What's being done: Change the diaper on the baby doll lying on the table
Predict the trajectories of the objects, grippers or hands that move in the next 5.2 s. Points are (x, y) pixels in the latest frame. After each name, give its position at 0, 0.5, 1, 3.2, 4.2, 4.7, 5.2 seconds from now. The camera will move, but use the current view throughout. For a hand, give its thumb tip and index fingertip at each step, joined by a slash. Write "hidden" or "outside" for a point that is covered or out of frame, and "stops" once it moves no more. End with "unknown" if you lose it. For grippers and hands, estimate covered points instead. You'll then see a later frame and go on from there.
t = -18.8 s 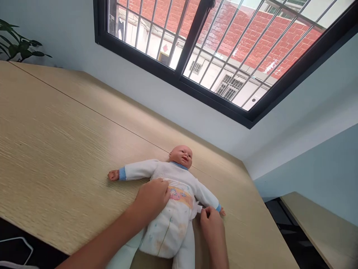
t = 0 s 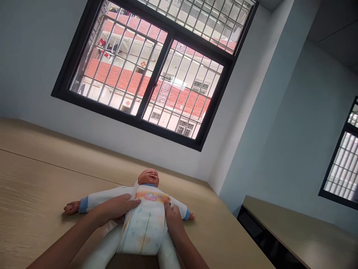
white printed diaper: (144, 221) (145, 225) (145, 222) (138, 224) (137, 226) (139, 225) (145, 229)
left hand: (141, 198)/(138, 207) (156, 212)/(160, 214) (164, 225)/(166, 226) (162, 227)/(164, 214) (163, 223)/(165, 207) (166, 226)/(166, 207) (153, 200)/(155, 198)

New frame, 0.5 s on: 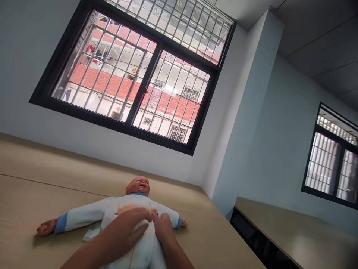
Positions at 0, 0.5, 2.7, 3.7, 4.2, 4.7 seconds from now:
white printed diaper: (132, 238) (133, 235) (125, 237) (124, 240) (126, 239) (133, 242)
left hand: (144, 222)/(149, 225) (154, 236)/(156, 237) (152, 239)/(154, 224) (153, 234)/(156, 217) (156, 236)/(156, 216) (142, 210)/(144, 207)

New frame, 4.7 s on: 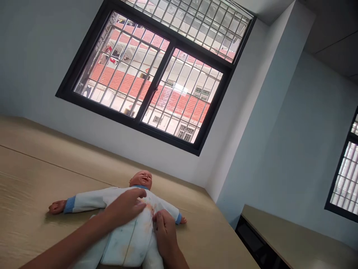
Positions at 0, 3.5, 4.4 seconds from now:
white printed diaper: (132, 233) (122, 221) (129, 224)
left hand: (143, 203)/(146, 201) (119, 190)/(110, 195) (127, 199)/(121, 206)

